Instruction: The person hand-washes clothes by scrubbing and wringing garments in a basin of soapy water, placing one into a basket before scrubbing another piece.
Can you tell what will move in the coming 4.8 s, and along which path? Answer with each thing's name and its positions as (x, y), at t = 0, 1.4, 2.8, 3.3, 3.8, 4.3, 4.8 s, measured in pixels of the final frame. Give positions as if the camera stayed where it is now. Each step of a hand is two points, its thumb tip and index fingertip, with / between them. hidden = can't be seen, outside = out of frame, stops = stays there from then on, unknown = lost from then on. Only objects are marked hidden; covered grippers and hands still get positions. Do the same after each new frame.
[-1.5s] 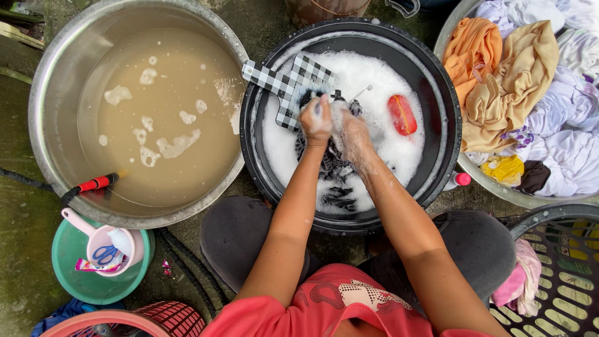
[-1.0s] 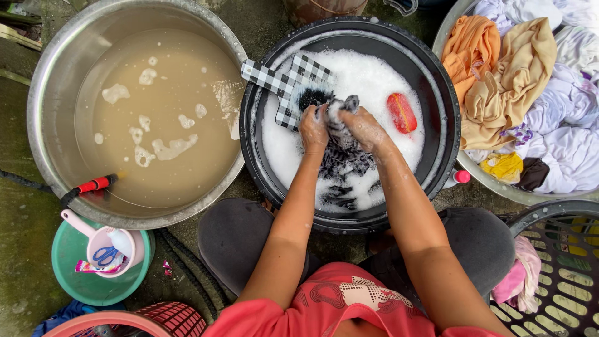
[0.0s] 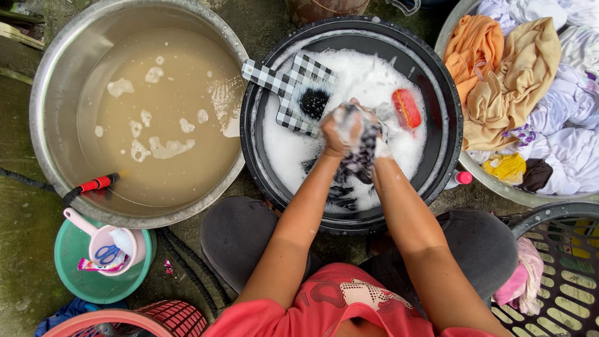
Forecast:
black and grey striped garment: (358, 145) (342, 145) (339, 153) (381, 109) (337, 146) (368, 121) (348, 136)
left hand: (357, 118)/(359, 114) (330, 99)/(325, 107) (325, 96)/(320, 103) (370, 121)/(354, 109) (318, 100)/(320, 101) (355, 114)/(348, 106) (369, 119)/(363, 118)
right hand: (347, 99)/(342, 111) (355, 96)/(355, 104) (332, 116)/(333, 106) (427, 56)/(413, 59) (338, 112)/(337, 117) (387, 81)/(386, 78) (345, 111)/(340, 113)

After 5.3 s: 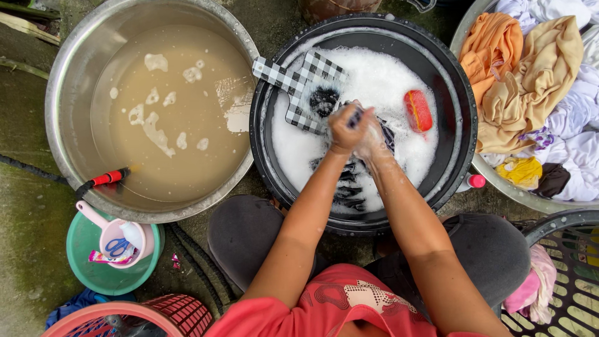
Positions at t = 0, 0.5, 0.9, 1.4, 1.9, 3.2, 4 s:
black and grey striped garment: (367, 136) (351, 141) (364, 133) (363, 133) (365, 130) (417, 92) (359, 135)
left hand: (369, 109)/(357, 121) (362, 105)/(349, 121) (364, 107)/(355, 106) (357, 112)/(355, 110) (410, 145)/(392, 144) (375, 125)/(367, 109) (338, 119)/(336, 101)
right hand: (350, 109)/(347, 119) (356, 99)/(348, 111) (355, 109)/(352, 114) (363, 110)/(358, 94) (363, 98)/(360, 99) (454, 75)/(440, 57) (364, 125)/(382, 114)

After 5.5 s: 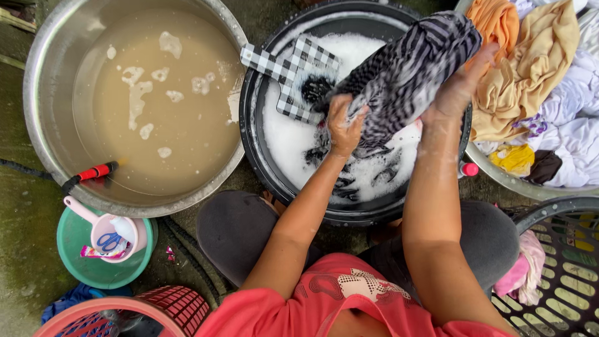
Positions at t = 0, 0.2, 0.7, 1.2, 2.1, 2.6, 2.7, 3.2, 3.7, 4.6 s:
black and grey striped garment: (402, 86) (359, 118) (347, 119) (348, 133) (368, 110) (341, 142) (344, 133) (339, 141) (366, 109) (326, 138)
left hand: (366, 110)/(360, 102) (396, 135)/(393, 119) (349, 119)/(347, 83) (407, 145)/(400, 124) (354, 128)/(349, 104) (343, 104)/(346, 105) (327, 107)/(327, 107) (336, 109)/(330, 99) (349, 120)/(340, 103) (374, 117)/(368, 123)
right hand: (464, 61)/(451, 57) (373, 96)/(374, 94) (346, 121)/(350, 112) (387, 84)/(375, 89) (415, 85)/(418, 84) (359, 103)/(357, 107) (366, 96)/(363, 108) (362, 126)/(368, 109) (415, 76)/(405, 74) (359, 94)/(355, 108)

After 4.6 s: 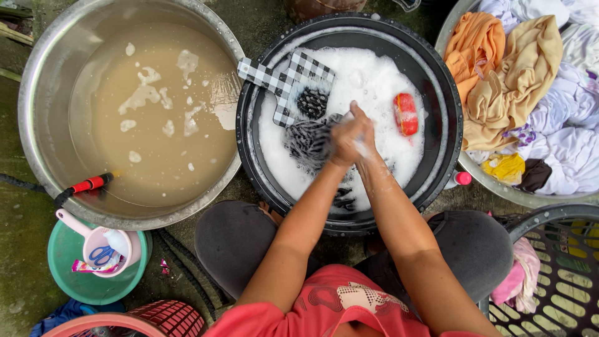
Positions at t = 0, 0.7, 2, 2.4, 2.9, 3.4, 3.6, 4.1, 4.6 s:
black and grey striped garment: (318, 140) (335, 143) (337, 132) (376, 109) (348, 130) (341, 134) (367, 114) (355, 130) (342, 155)
left hand: (366, 119)/(360, 125) (390, 157)/(385, 141) (320, 105)/(320, 95) (352, 124)/(339, 107) (361, 140)/(349, 124) (335, 113)/(333, 98) (350, 129)/(342, 120) (362, 124)/(360, 128) (323, 107)/(324, 105)
right hand: (351, 96)/(347, 110) (369, 86)/(359, 99) (348, 114)/(353, 94) (415, 80)/(404, 88) (353, 107)/(344, 106) (340, 128)/(335, 101) (382, 96)/(381, 86) (330, 129)/(333, 121) (330, 131)/(333, 118)

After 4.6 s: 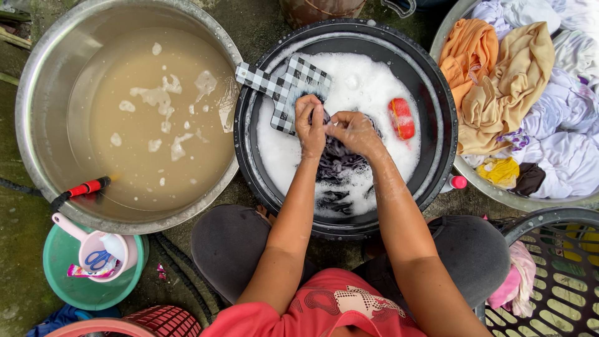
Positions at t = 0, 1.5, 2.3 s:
black and grey striped garment: (341, 154) (383, 106) (342, 135)
left hand: (322, 108)/(323, 106) (351, 129)/(349, 118) (315, 124)/(313, 109)
right hand: (329, 131)/(332, 119) (411, 96)/(420, 79) (348, 113)/(365, 86)

